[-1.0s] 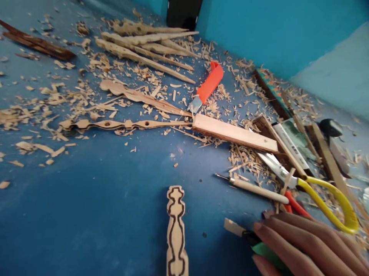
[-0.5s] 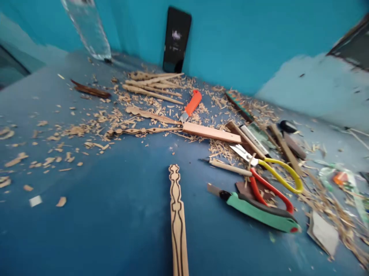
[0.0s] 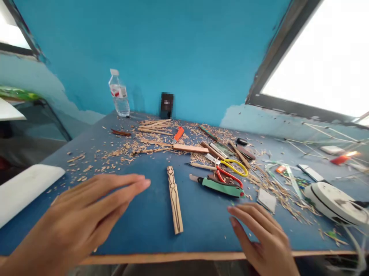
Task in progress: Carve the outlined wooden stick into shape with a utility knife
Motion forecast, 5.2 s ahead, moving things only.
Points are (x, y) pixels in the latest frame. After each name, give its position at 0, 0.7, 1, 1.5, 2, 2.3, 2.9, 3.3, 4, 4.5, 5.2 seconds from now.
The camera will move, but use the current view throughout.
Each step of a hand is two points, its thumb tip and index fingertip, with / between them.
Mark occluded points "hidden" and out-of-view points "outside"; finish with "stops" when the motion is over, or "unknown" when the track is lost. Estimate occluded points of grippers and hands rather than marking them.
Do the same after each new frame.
wooden stick with drawn outline: (175, 199) (174, 201) (179, 173) (200, 174) (195, 169) (196, 167) (195, 162) (194, 160) (194, 140) (194, 87) (187, 87)
green and black utility knife: (219, 186) (215, 176) (245, 183) (208, 218) (210, 216) (212, 220) (214, 219) (214, 220) (206, 167) (201, 102) (216, 92)
right hand: (239, 226)/(232, 217) (222, 185)/(219, 175) (249, 191)/(240, 174) (205, 237)/(210, 204) (203, 229)/(214, 202) (202, 237)/(216, 203) (202, 237)/(217, 202) (203, 236)/(219, 202) (201, 175)/(211, 164) (198, 106)/(204, 104) (219, 87)/(210, 96)

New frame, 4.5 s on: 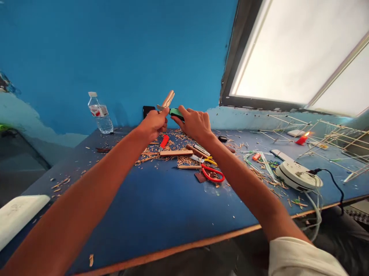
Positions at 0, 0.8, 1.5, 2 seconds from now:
wooden stick with drawn outline: (167, 103) (156, 104) (171, 107) (169, 113)
green and black utility knife: (176, 113) (181, 104) (190, 112) (209, 105)
left hand: (172, 108)/(172, 112) (162, 111)/(164, 110) (175, 110)/(176, 126) (167, 108)/(176, 116)
right hand: (172, 117)/(179, 115) (180, 104)/(177, 110) (194, 100)/(193, 112) (199, 105)/(207, 113)

